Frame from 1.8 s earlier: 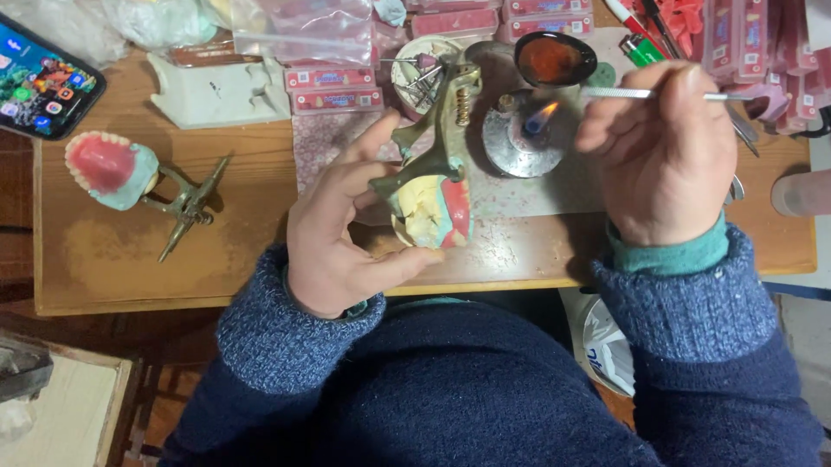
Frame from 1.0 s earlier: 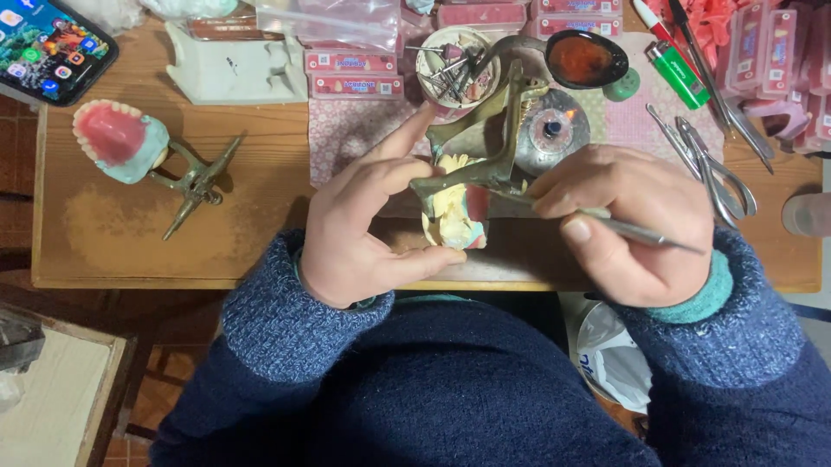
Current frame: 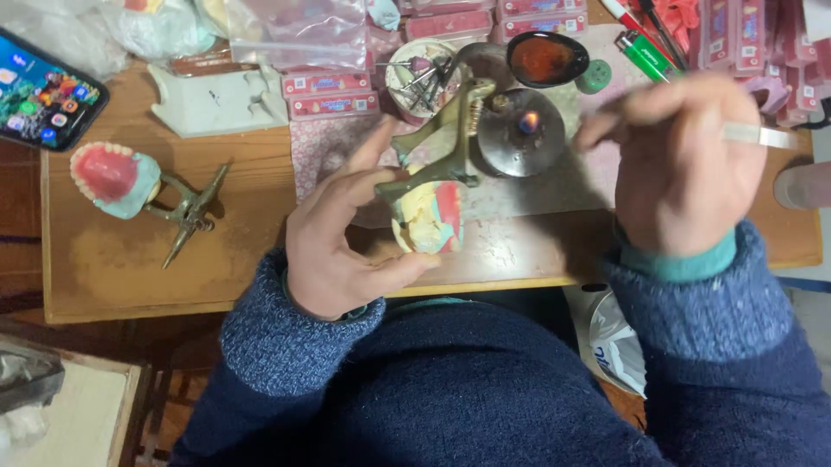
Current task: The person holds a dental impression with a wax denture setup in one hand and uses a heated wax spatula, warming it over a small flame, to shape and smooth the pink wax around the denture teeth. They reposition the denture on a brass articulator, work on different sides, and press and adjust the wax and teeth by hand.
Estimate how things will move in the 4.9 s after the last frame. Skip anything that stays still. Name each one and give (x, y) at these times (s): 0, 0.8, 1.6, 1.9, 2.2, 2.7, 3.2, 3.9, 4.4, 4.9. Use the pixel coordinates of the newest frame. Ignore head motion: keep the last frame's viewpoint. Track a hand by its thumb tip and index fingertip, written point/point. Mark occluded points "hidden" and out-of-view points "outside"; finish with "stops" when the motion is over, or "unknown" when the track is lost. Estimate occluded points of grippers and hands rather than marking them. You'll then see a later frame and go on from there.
brass articulator with lower wax denture on yellow plaster: (431, 185) (406, 175) (411, 180) (412, 181) (411, 183) (409, 183) (402, 169) (388, 158) (395, 161) (402, 175)
metal wax spatula: (695, 128) (625, 110) (538, 176) (531, 207) (529, 225) (528, 233) (678, 112) (622, 116) (578, 148) (513, 230)
left hand: (432, 251)/(394, 171) (411, 247)/(374, 150) (408, 255)/(381, 151) (406, 252)/(389, 158) (407, 252)/(392, 159) (402, 255)/(387, 148) (389, 250)/(353, 155) (381, 231)/(345, 145) (385, 232)/(357, 145) (390, 235)/(366, 155)
right hand: (682, 126)/(634, 138) (668, 90)/(617, 107) (560, 158)/(519, 171) (523, 200)/(505, 196) (499, 231)/(496, 217) (496, 243)/(494, 225) (679, 99)/(629, 112) (662, 103)/(622, 113) (626, 136)/(586, 154) (495, 226)/(487, 216)

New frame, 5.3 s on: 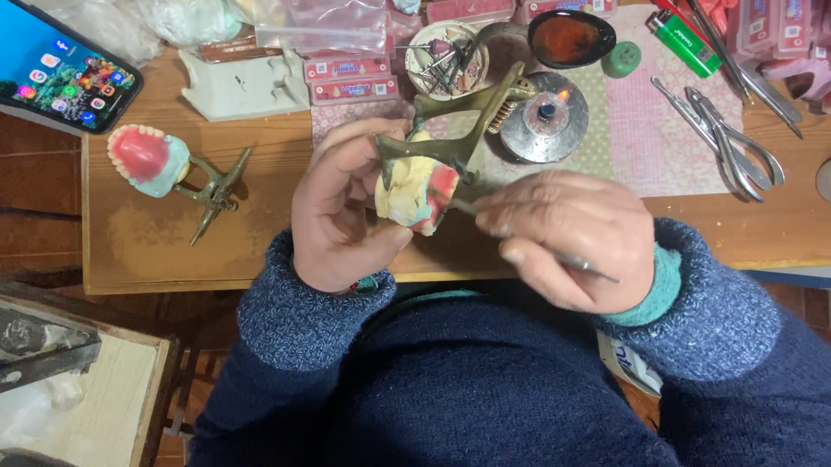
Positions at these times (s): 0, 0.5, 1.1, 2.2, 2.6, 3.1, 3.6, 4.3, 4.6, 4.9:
brass articulator with lower wax denture on yellow plaster: (425, 165) (426, 166) (409, 151) (420, 163) (405, 165) (416, 165) (418, 174) (436, 202) stops
metal wax spatula: (527, 237) (513, 262) (692, 67) (531, 242) (694, 129) (692, 57) (662, 101) (568, 185) (569, 189) (718, 108)
left hand: (406, 226)/(389, 148) (408, 227)/(392, 147) (403, 219)/(366, 123) (409, 232)/(375, 176) (417, 225)/(369, 172) (422, 226)/(367, 153) (440, 216)/(368, 123) (464, 236)/(409, 158) (461, 227)/(408, 160) (442, 203)/(398, 149)
right hand: (500, 244)/(498, 227) (481, 264)/(481, 240) (732, 51)/(681, 65) (513, 243)/(510, 230) (680, 122)/(639, 135) (722, 45)/(683, 65) (698, 91)/(666, 102) (565, 174)/(546, 174) (565, 181)/(549, 179) (712, 94)/(661, 121)

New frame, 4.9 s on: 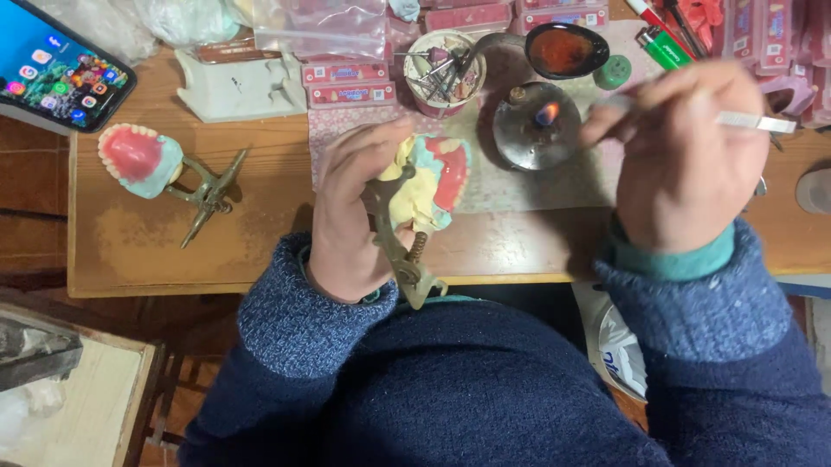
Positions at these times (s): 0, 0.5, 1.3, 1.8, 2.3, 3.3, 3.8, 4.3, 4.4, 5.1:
brass articulator with lower wax denture on yellow plaster: (417, 204) (424, 197) (434, 210) (433, 210) (422, 200) (421, 208) (408, 195) (404, 193) (399, 190) (386, 172)
metal wax spatula: (695, 114) (673, 72) (564, 206) (571, 202) (669, 66) (576, 230) (645, 110) stops
left hand: (429, 206)/(385, 151) (428, 208)/(403, 159) (425, 219)/(421, 191) (442, 219)/(410, 181) (443, 218)/(391, 169) (433, 209)/(386, 186) (437, 212)/(377, 161) (436, 207)/(367, 144) (440, 198)/(369, 129) (428, 207)/(346, 123)
right hand: (690, 101)/(641, 126) (710, 61)/(669, 79) (555, 190)/(541, 190) (548, 208)/(542, 202) (699, 55)/(658, 73) (541, 227)/(539, 222) (681, 88)/(639, 111) (669, 95)/(637, 113) stops

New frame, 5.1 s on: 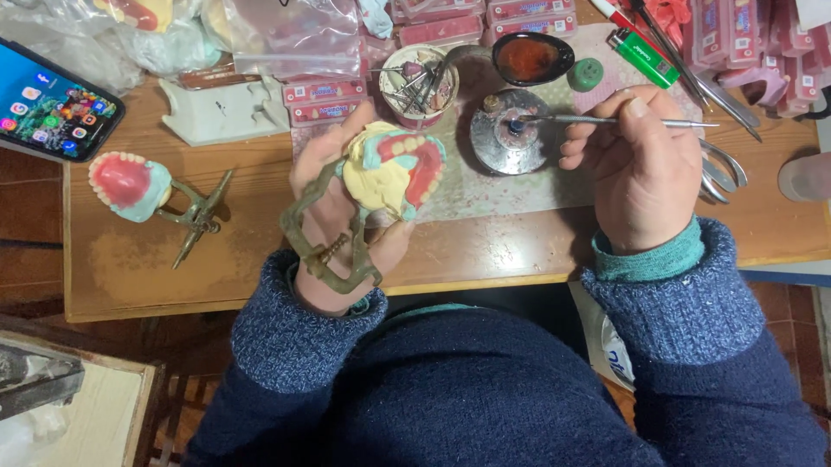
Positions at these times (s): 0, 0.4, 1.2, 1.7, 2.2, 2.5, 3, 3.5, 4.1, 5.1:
brass articulator with lower wax denture on yellow plaster: (373, 188) (396, 196) (424, 204) (425, 207) (427, 203) (423, 203) (398, 191) stops
metal wax spatula: (617, 121) (643, 82) (546, 198) (540, 206) (523, 247) (526, 253) (611, 139) (617, 140) stops
left hand: (416, 220)/(332, 143) (418, 217)/(367, 148) (411, 196)/(398, 171) (424, 218)/(388, 178) (419, 215)/(390, 184) (414, 206)/(376, 181) (415, 213)/(334, 146) (410, 220)/(339, 148) (414, 219)/(366, 133) (415, 218)/(370, 132)
right hand: (640, 104)/(610, 120) (669, 67)/(637, 86) (537, 190)/(524, 197) (520, 197)/(516, 196) (505, 240)/(505, 234) (506, 250)/(503, 238) (638, 126)/(603, 133) (631, 125)/(604, 127) (635, 127)/(606, 133) (635, 132)/(606, 134)

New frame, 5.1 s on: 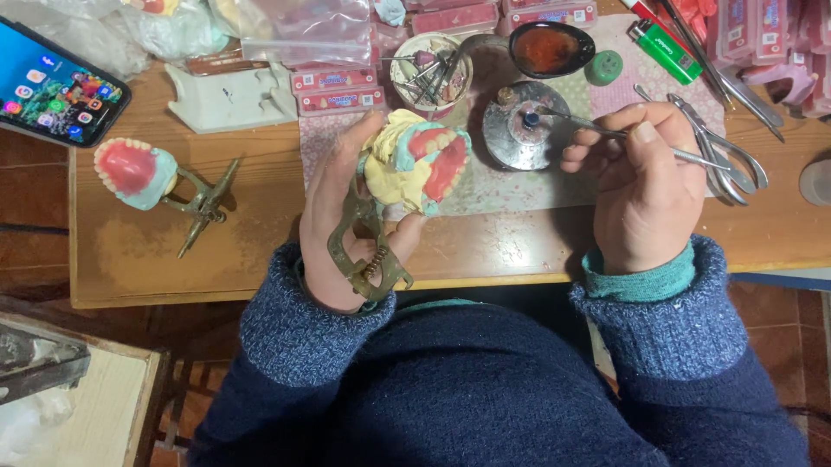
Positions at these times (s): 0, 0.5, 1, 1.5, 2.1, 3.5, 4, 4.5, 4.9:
metal wax spatula: (632, 139) (541, 257) (519, 263) (528, 263) (661, 91) (525, 251) (530, 235) (522, 263) (520, 265)
left hand: (416, 215)/(371, 124) (422, 216)/(379, 133) (421, 221)/(374, 135) (424, 217)/(371, 122) (422, 221)/(325, 147) (423, 217)/(331, 149) (424, 215)/(336, 144) (421, 216)/(319, 124) (419, 223)/(346, 108)
right hand: (648, 128)/(617, 130) (548, 258)/(526, 241) (510, 270)/(494, 249) (521, 278)/(502, 256) (682, 70)/(641, 86) (509, 259)/(500, 233) (518, 239)/(506, 219) (509, 268)/(497, 249) (506, 269)/(492, 249)

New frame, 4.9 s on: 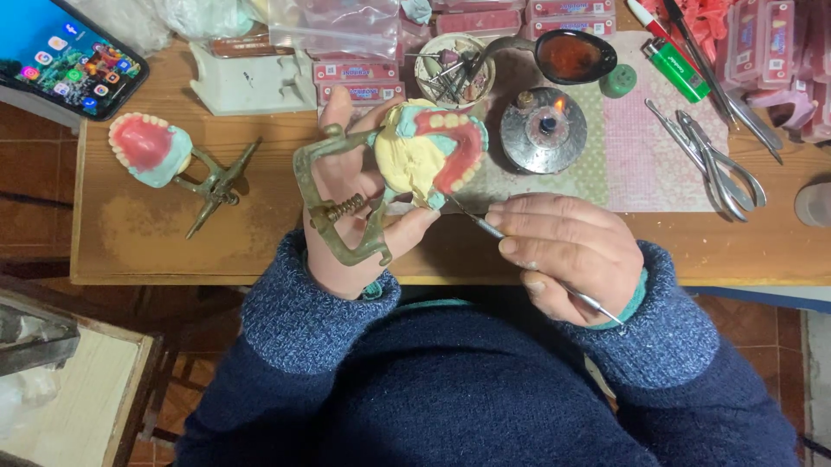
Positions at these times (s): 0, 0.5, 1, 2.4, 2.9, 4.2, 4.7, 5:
metal wax spatula: (538, 261) (513, 275) (614, 228) (532, 260) (539, 254) (654, 198) (654, 142) (654, 144)
left hand: (432, 216)/(370, 95) (429, 220)/(363, 100) (428, 221)/(435, 151) (429, 209)/(374, 99) (433, 212)/(375, 97) (434, 222)/(374, 106) (432, 222)/(414, 127) (433, 219)/(377, 110)
right hand: (523, 263)/(510, 243) (484, 274)/(493, 252) (586, 240)/(564, 224) (510, 267)/(512, 246) (513, 261)/(516, 242) (669, 200)/(639, 191) (684, 122)/(635, 134) (685, 124)/(638, 135)

